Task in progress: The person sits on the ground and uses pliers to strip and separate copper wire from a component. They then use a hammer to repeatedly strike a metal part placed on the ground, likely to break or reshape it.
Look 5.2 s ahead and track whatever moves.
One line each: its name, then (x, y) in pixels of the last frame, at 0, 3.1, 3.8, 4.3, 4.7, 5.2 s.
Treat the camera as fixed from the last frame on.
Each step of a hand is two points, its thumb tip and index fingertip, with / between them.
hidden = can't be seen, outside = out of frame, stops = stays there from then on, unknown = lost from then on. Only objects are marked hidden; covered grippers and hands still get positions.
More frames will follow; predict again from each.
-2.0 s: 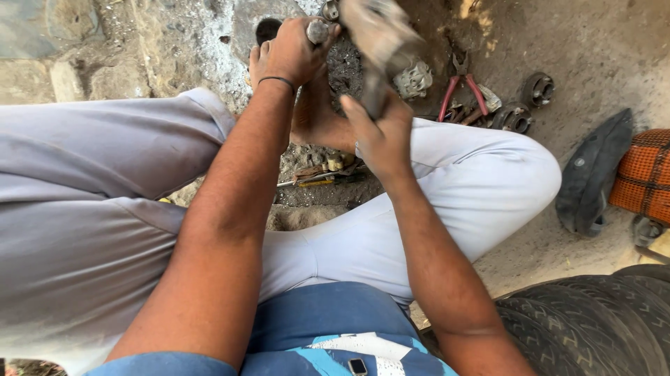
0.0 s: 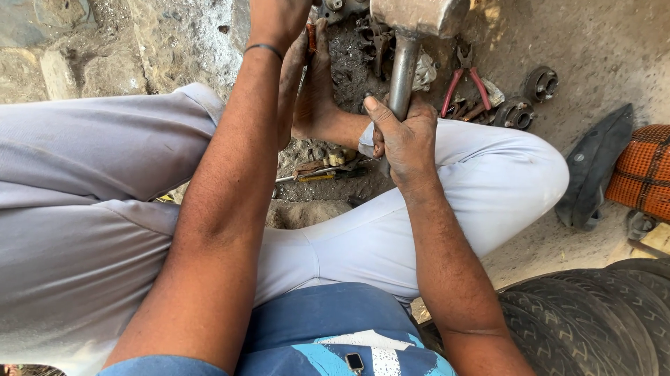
steel-handled sledge hammer: (406, 52) (401, 66) (399, 69) (410, 63) (419, 56) (407, 57)
dark steel chisel: hidden hidden hidden (370, 46) (382, 52) (377, 41)
right hand: (369, 100)/(382, 111) (371, 106)/(381, 116) (369, 105)/(378, 116) (376, 100)/(385, 110) (383, 99)/(393, 109) (374, 104)/(385, 113)

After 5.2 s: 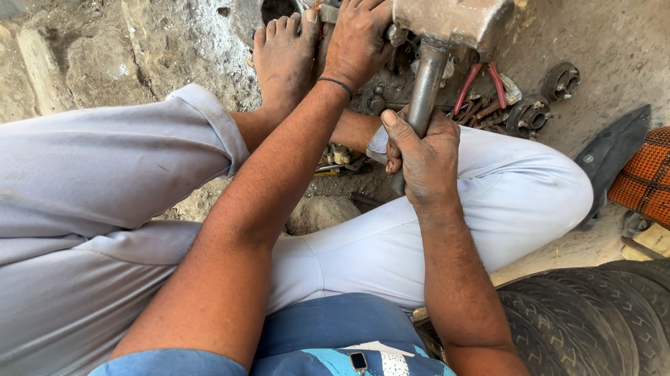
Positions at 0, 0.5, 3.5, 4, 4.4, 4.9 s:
steel-handled sledge hammer: (431, 63) (474, 66) (449, 80) (445, 85) (443, 83) (421, 62)
dark steel chisel: (396, 34) (375, 14) outside stops
metal component with copper winding: (325, 13) (325, 13) hidden outside outside outside
left hand: (398, 31)/(401, 12) outside outside (306, 13)/outside (301, 0)/outside outside
right hand: (389, 114)/(400, 125) (405, 97)/(410, 113) (433, 87)/(425, 110) (431, 96)/(419, 116) (427, 96)/(417, 117) (415, 56)/(413, 71)

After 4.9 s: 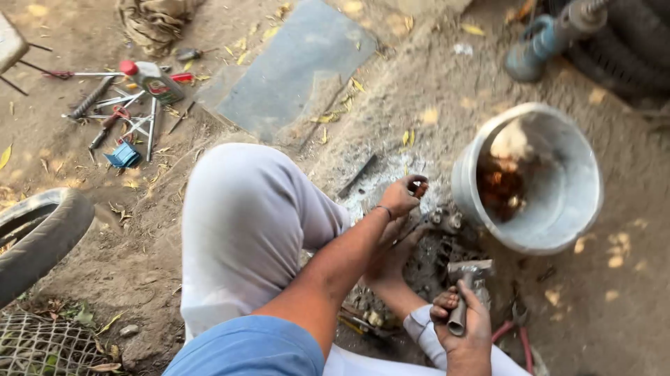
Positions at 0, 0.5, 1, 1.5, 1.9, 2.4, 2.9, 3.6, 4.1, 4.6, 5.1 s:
steel-handled sledge hammer: (465, 288) (464, 284) (458, 284) (455, 285) (456, 281) (463, 287) (485, 293) outside outside outside outside
metal component with copper winding: (418, 188) (430, 208) (429, 218) (427, 214) hidden hidden hidden hidden hidden hidden hidden
left hand: (430, 187)/(429, 176) (442, 218)/(441, 204) (419, 230)/(430, 225) (421, 230)/(420, 224) (416, 236)/(416, 231) stops
right hand: (462, 282)/(457, 291) (459, 282)/(454, 289) (452, 287)/(445, 294) (449, 290)/(442, 296) (449, 287)/(443, 295) (456, 289)/(448, 296) (480, 302)/(469, 306) outside outside outside outside

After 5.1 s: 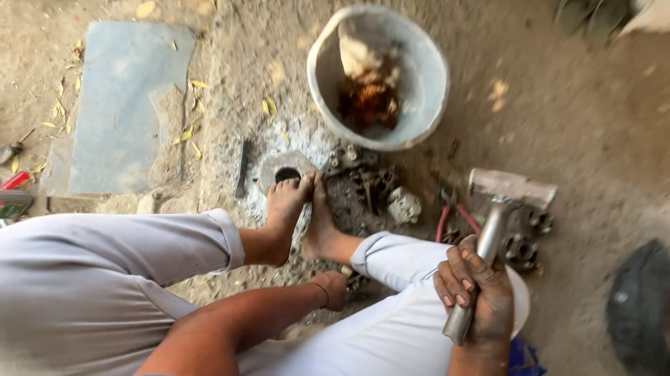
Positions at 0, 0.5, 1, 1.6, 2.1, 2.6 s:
left hand: (340, 299)/(338, 291) (367, 296)/(362, 289) (361, 277)/(355, 266) (336, 267)/(333, 265) (351, 262)/(345, 257) (350, 151)/(362, 131)
right hand: (476, 253)/(469, 256) (484, 240)/(476, 248) (484, 233)/(476, 242) (481, 236)/(473, 245) (478, 240)/(469, 247) (479, 236)/(476, 257)

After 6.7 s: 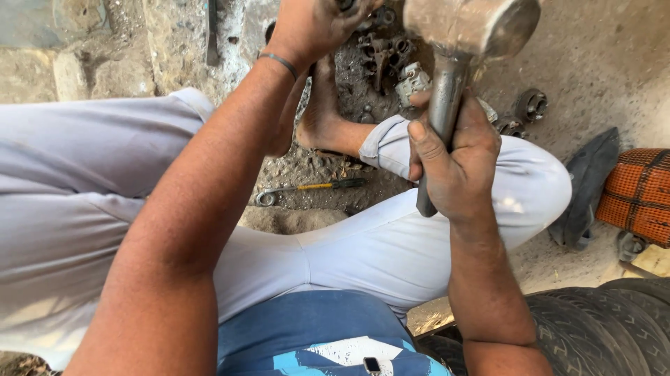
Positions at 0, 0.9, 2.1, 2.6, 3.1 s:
steel-handled sledge hammer: (450, 73) (405, 44) (468, 68) (460, 82) (425, 63)
long screwdriver with green collar: (344, 4) (353, 0) hidden hidden (373, 18)
right hand: (419, 123)/(420, 109) (396, 82)/(405, 89) (433, 106)/(436, 119) (427, 112)/(430, 120) (403, 99)/(407, 111)

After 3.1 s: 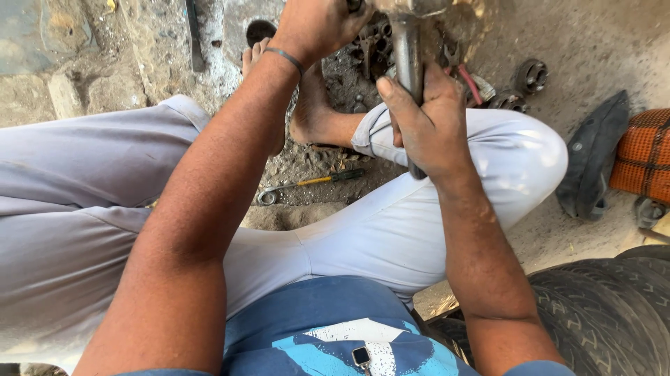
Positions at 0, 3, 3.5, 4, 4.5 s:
steel-handled sledge hammer: (407, 47) (461, 52) (463, 54) (467, 58) (424, 59)
long screwdriver with green collar: (355, 5) hidden (364, 18) (366, 15) (338, 12)
right hand: (389, 86)/(394, 98) (433, 84)/(424, 106) (425, 91)/(429, 103) (436, 89)/(434, 96) (406, 108)/(412, 109)

